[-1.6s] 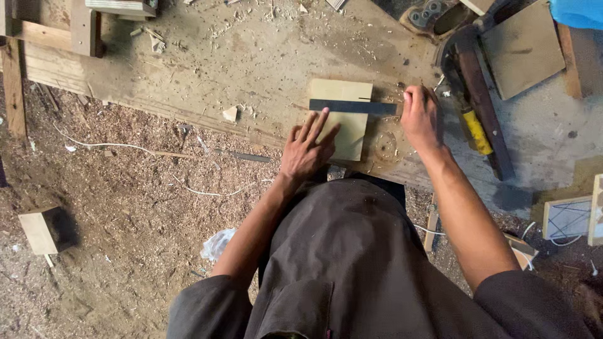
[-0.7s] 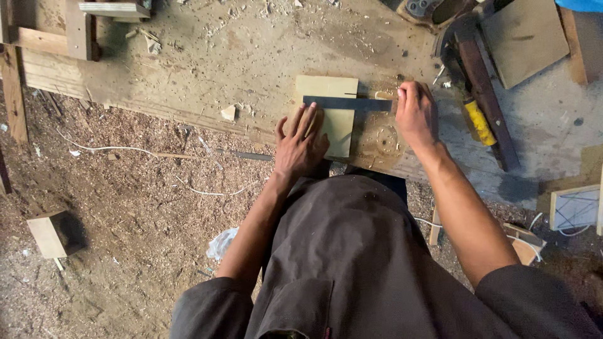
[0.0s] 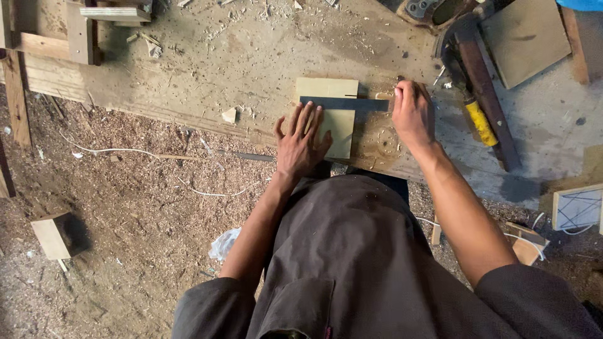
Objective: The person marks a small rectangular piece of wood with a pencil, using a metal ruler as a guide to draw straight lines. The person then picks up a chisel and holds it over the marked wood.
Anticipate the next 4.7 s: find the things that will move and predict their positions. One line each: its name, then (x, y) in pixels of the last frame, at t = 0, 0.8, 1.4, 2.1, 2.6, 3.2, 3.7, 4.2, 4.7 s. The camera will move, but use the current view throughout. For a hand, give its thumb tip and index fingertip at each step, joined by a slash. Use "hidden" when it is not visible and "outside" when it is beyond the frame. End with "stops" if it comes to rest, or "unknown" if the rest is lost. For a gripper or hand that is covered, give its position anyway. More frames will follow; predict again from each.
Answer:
short thin pencil: (399, 81) (399, 80) (400, 80) (399, 81) (398, 81) (398, 80) (358, 94) (347, 94) (343, 95)
right hand: (397, 89)/(399, 85) (397, 88)/(400, 84) (397, 89)/(399, 85) (398, 88)/(401, 85) (397, 89)/(399, 85) (396, 89)/(400, 86) (365, 94)/(363, 91) (351, 94)/(346, 90) (349, 93)/(344, 90)

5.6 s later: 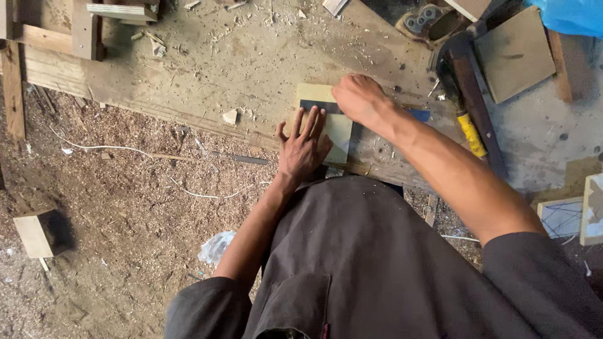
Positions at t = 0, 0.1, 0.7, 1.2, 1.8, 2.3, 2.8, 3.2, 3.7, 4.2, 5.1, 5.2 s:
short thin pencil: hidden hidden hidden hidden hidden hidden hidden (348, 96) (369, 90) (372, 97) stops
right hand: (352, 93)/(347, 99) (344, 89)/(340, 91) (346, 81)/(344, 80) (339, 80)/(341, 87) (356, 83)/(357, 96) (356, 86)/(354, 92) (348, 98)/(344, 96) (351, 96)/(349, 89) (369, 90)/(374, 89) (373, 99)/(378, 99) stops

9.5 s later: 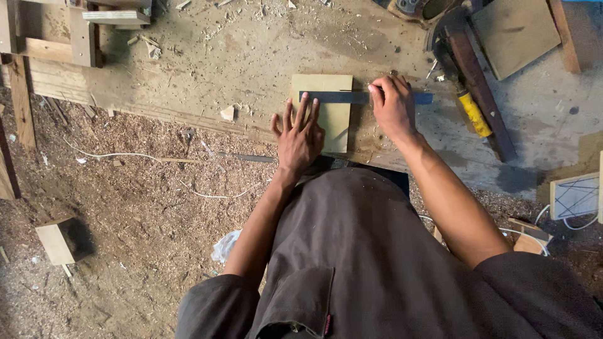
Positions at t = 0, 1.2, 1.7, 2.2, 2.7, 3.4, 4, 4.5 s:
short thin pencil: (369, 86) (371, 85) (371, 86) (371, 85) (369, 86) (361, 86) (348, 86) (341, 87)
right hand: (372, 87)/(376, 86) (372, 87)/(377, 87) (372, 87)/(377, 87) (372, 86)/(377, 86) (372, 87)/(376, 86) (364, 88)/(368, 88) (349, 88)/(350, 83) (340, 87)/(340, 85)

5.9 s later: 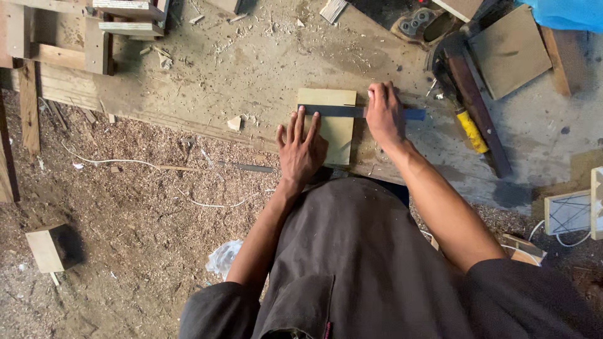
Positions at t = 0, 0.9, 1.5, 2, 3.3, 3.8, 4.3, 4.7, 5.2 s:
right hand: (371, 92)/(373, 89) (370, 91)/(370, 88) (369, 92)/(369, 89) (368, 93)/(368, 88) (318, 97)/(320, 95) (314, 101)/(316, 97) stops

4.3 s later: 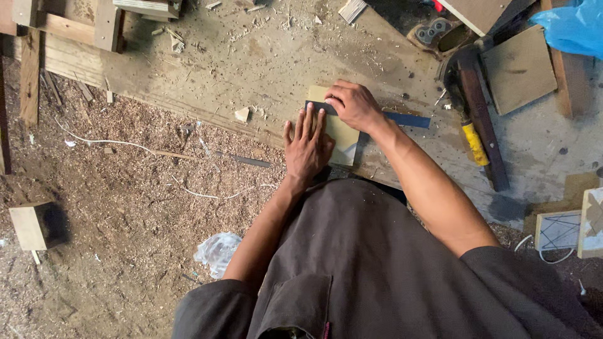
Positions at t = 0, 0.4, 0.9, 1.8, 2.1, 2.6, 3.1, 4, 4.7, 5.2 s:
metal ruler: (367, 115) (368, 115) (369, 115) (369, 112) (368, 114) (407, 110) (400, 128) (398, 120) stops
short thin pencil: (328, 100) (328, 99) (328, 100) hidden hidden hidden (430, 124) (379, 121) (351, 99) (368, 98)
left hand: (328, 140)/(321, 110) (328, 139)/(321, 110) (329, 140)/(321, 110) (331, 139)/(320, 118) (330, 140)/(319, 118) (339, 165)/(321, 120) (339, 165)/(319, 120) (359, 151)/(320, 107) (318, 118)/(302, 89) (321, 123)/(295, 103)
right hand: (329, 99)/(328, 97) (328, 100)/(328, 97) (328, 101)/(331, 98) (356, 86)/(359, 85) (387, 105)/(390, 105) (438, 110)/(441, 107) (429, 126)/(432, 126) (381, 120)/(385, 117) (351, 101)/(351, 95) (370, 100)/(371, 96)

